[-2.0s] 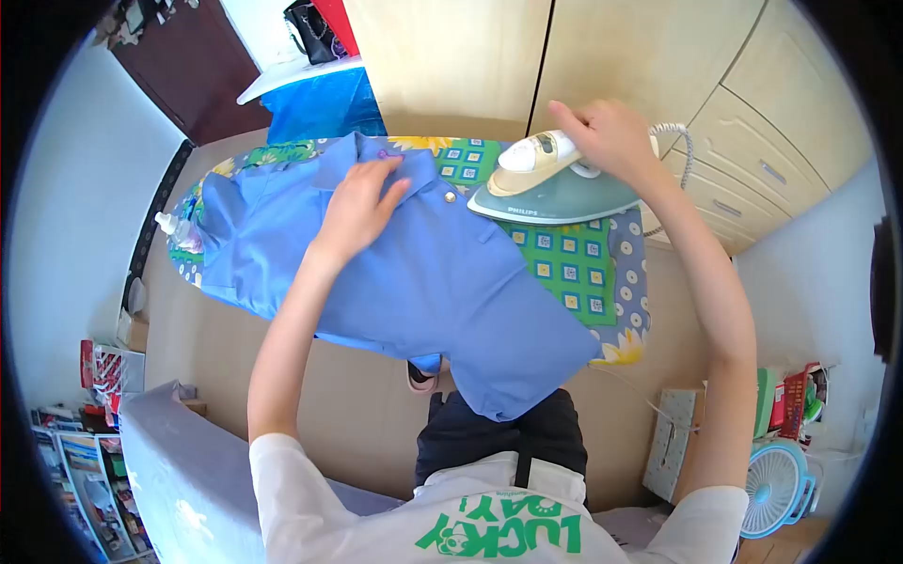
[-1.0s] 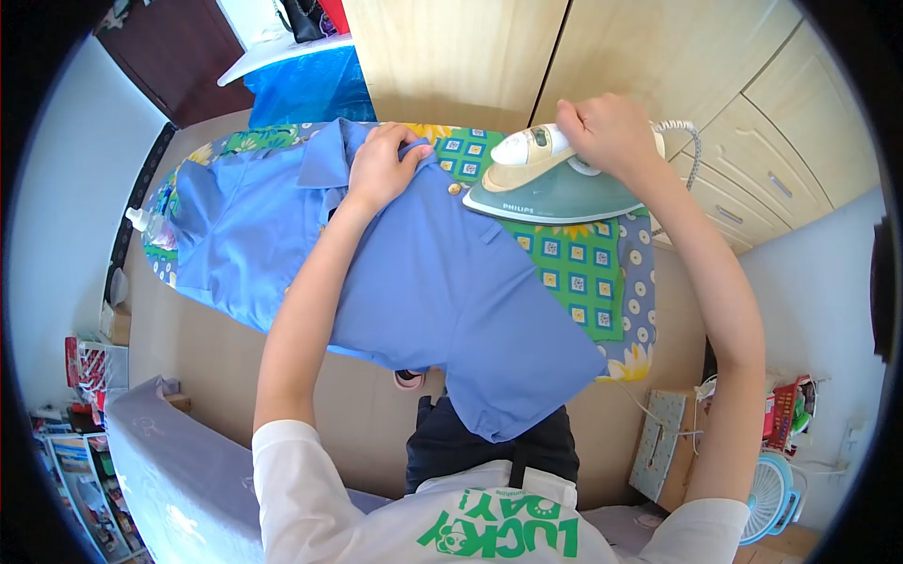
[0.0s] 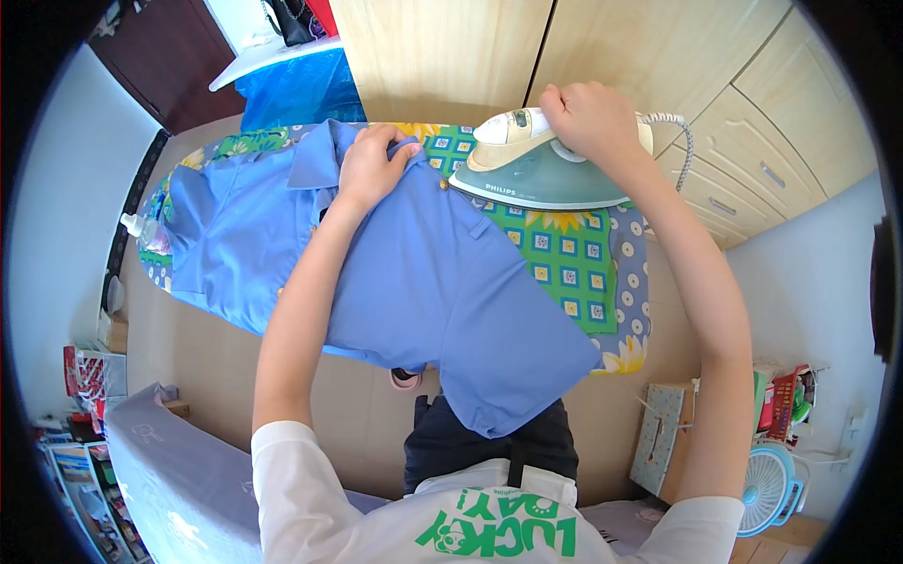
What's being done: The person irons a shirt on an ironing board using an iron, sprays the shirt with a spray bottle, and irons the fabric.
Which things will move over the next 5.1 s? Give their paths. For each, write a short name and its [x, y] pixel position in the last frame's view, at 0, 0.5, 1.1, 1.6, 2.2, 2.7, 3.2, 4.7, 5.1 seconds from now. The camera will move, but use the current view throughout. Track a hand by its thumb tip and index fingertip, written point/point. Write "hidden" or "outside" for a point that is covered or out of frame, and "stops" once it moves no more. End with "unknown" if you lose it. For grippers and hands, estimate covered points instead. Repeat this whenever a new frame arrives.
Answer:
green and cream steam iron: [546, 169] [568, 179] [541, 201] [550, 194] [551, 205] [529, 222] [578, 213] [605, 199] [605, 199]
small clear spray bottle: [148, 233] [148, 233] [148, 233] [148, 233] [148, 233] [148, 233] [148, 233] [553, 268] [507, 242]
left hand: [414, 146]/[400, 144] [415, 146]/[402, 142] [414, 146]/[398, 142] [413, 148]/[395, 143] [413, 146]/[399, 143] [413, 150]/[399, 142] [410, 150]/[398, 133] [456, 322]/[437, 268] [430, 320]/[428, 275]
right hand: [548, 93]/[569, 120] [583, 92]/[606, 135] [548, 122]/[573, 158] [561, 115]/[582, 153] [536, 171]/[574, 156] [506, 204]/[563, 175] [560, 176]/[605, 164] [515, 263]/[513, 180] [485, 256]/[465, 212]

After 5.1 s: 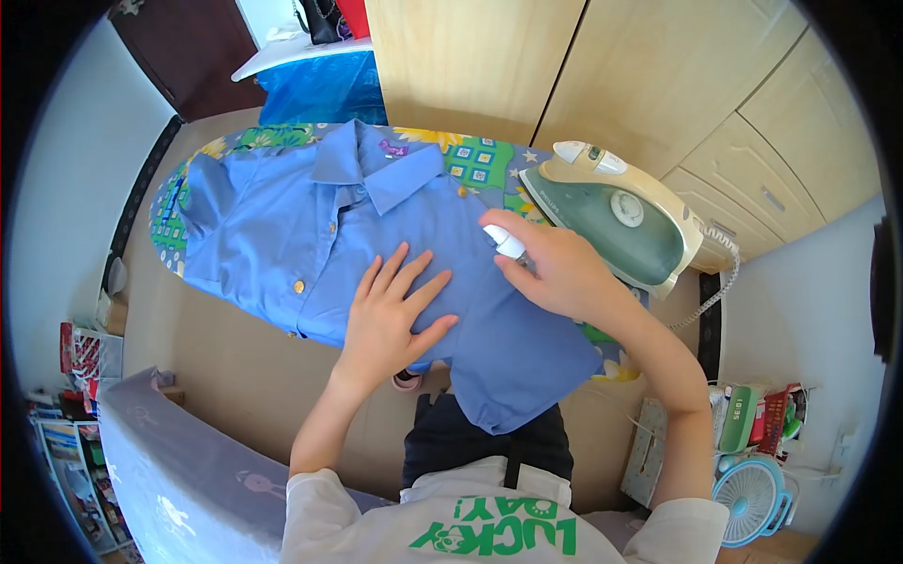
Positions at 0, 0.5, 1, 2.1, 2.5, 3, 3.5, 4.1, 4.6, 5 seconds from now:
small clear spray bottle: [516, 251] [517, 246] [520, 247] [494, 228] [484, 236] [486, 239] [554, 289] [552, 315] [557, 307] [560, 308]
left hand: [446, 320]/[447, 277] [359, 293]/[339, 254] [371, 285]/[361, 241] [414, 374]/[424, 361] [400, 378]/[407, 368] [357, 339]/[364, 318] [425, 180]/[408, 168] [389, 205]/[431, 157] [437, 164]/[414, 159] [425, 192]/[428, 160]
right hand: [503, 262]/[487, 220] [507, 260]/[493, 226] [512, 261]/[493, 227] [479, 245]/[466, 212] [467, 255]/[450, 217] [457, 259]/[446, 224] [549, 316]/[559, 286] [569, 333]/[567, 300] [581, 323]/[579, 300] [587, 326]/[589, 307]

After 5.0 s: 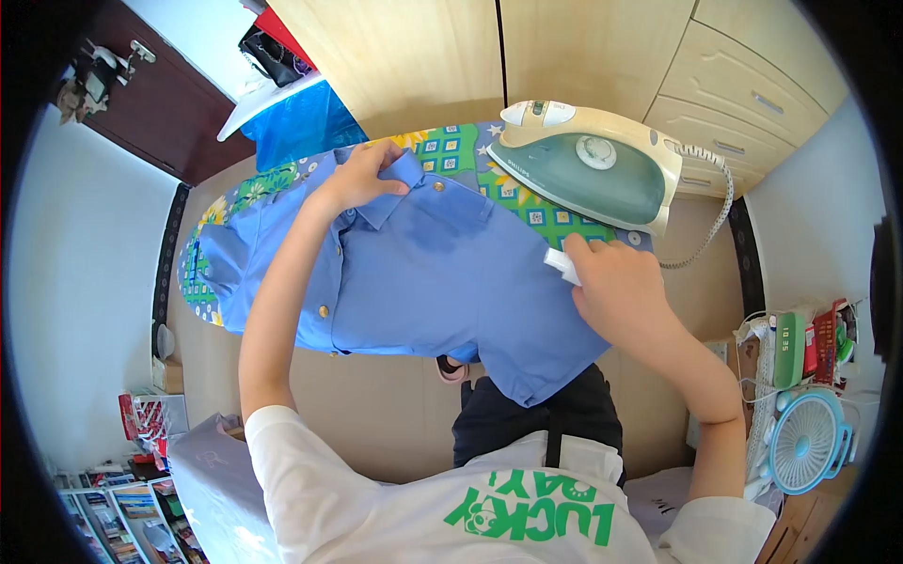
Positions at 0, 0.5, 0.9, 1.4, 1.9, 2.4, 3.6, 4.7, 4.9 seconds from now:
small clear spray bottle: [571, 269] [509, 259] [510, 259] [505, 260] [500, 255] [494, 253] [502, 279] [569, 254] [571, 262]
left hand: [404, 193]/[400, 163] [414, 283]/[402, 221] [441, 332]/[443, 265] [355, 298]/[353, 277] [212, 304]/[208, 308] [234, 257]/[228, 248] [403, 189]/[400, 152] [455, 343]/[451, 293] [527, 367]/[531, 313]
right hand: [584, 283]/[580, 263] [527, 275]/[511, 247] [527, 268]/[518, 249] [524, 272]/[516, 247] [519, 268]/[511, 246] [509, 264]/[503, 245] [525, 291]/[498, 260] [541, 208]/[526, 173] [550, 223]/[527, 188]

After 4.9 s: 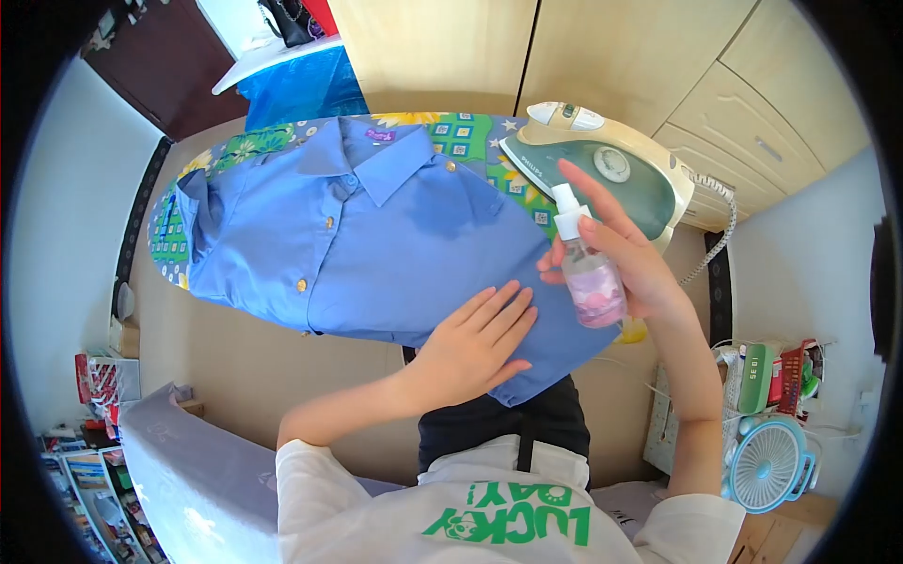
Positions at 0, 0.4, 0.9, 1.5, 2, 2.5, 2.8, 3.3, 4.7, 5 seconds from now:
small clear spray bottle: [587, 265] [499, 231] [487, 237] [486, 264] [469, 240] [476, 285] [503, 338] [481, 339] [430, 370] [248, 333]
left hand: [519, 366]/[530, 312] [482, 331]/[468, 267] [403, 317]/[396, 284] [486, 411]/[490, 405] [485, 410]/[491, 406] [483, 414]/[486, 408] [479, 404]/[483, 402] [462, 402]/[468, 400] [467, 403]/[432, 361] [287, 341]/[229, 315]
right hand: [575, 223]/[551, 185] [485, 241]/[465, 196] [472, 250]/[456, 212] [442, 244]/[433, 213] [425, 222]/[419, 198] [460, 305]/[444, 279] [478, 350]/[471, 308] [460, 340]/[463, 304] [420, 397]/[400, 358] [573, 283]/[575, 206]

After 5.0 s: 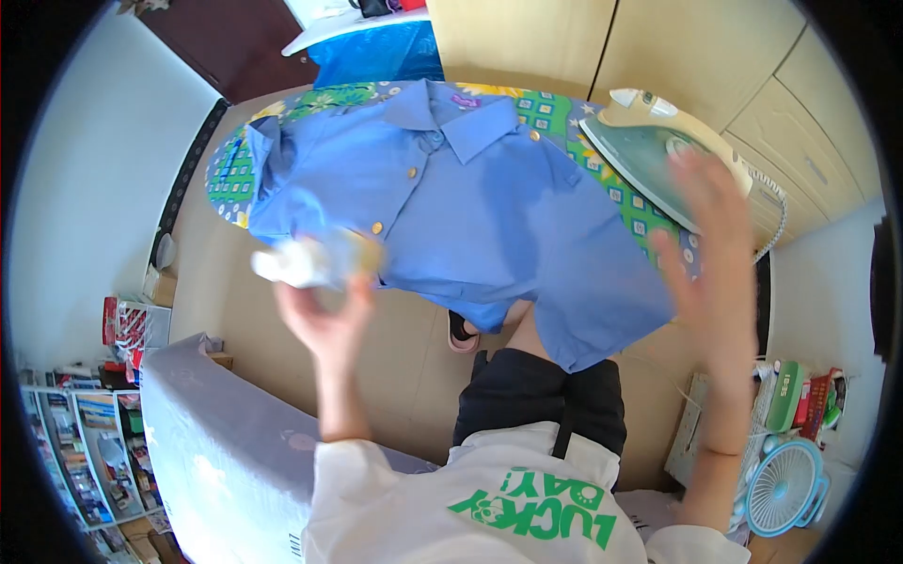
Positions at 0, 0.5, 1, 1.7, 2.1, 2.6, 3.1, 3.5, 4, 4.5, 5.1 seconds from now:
green and cream steam iron: [663, 155] [662, 164] [646, 147] [566, 201] [564, 201] [612, 152] [592, 172] [579, 174] [581, 158] [659, 170] [605, 192]
small clear spray bottle: [319, 261] [226, 169] stops
left hand: [359, 275]/[302, 240] [247, 171]/[216, 172] [296, 203]/[271, 176] [427, 274]/[434, 248] [424, 267]/[434, 247] [505, 358]/[509, 343] [626, 339]/[640, 301] [626, 347]/[638, 311] [630, 351]/[639, 313] [490, 106]/[477, 96] [501, 117]/[488, 107]
right hand: [657, 238]/[666, 164] [669, 135]/[667, 104] [685, 102]/[659, 59] [570, 171]/[554, 163] [564, 168]/[549, 164] [644, 120]/[626, 92] [613, 138]/[590, 120] [596, 141]/[585, 128] [606, 137]/[594, 111] [669, 147]/[672, 139] [599, 176]/[620, 164]

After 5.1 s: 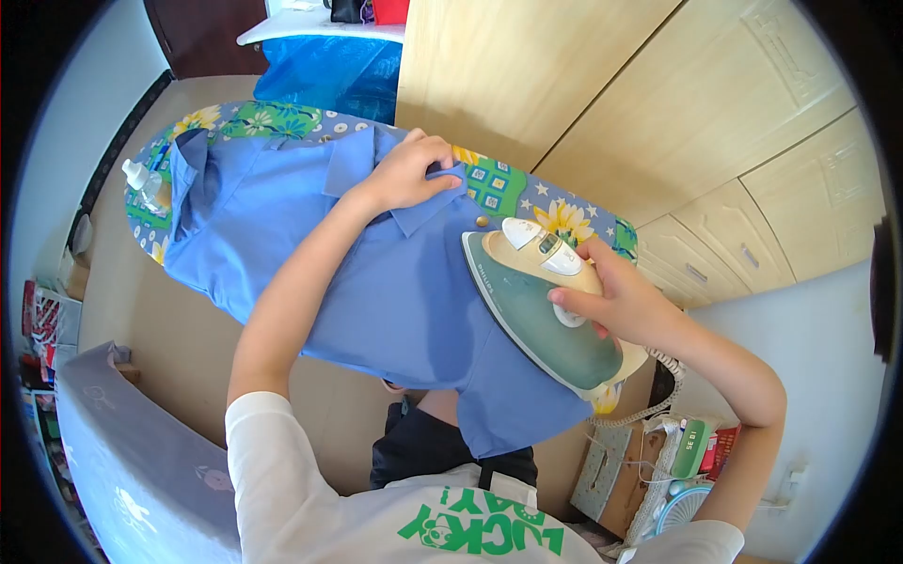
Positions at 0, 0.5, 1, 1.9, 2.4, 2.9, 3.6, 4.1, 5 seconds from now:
green and cream steam iron: [550, 306] [555, 300] [589, 290] [526, 238] [546, 241] [553, 234] [571, 236] [535, 235] [527, 246]
right hand: [551, 298]/[570, 275] [556, 282]/[579, 268] [615, 278]/[606, 244] [565, 217]/[548, 204] [576, 214]/[559, 203] [588, 213]/[567, 195] [597, 212]/[588, 201] [567, 206]/[554, 196] [548, 254]/[534, 195]

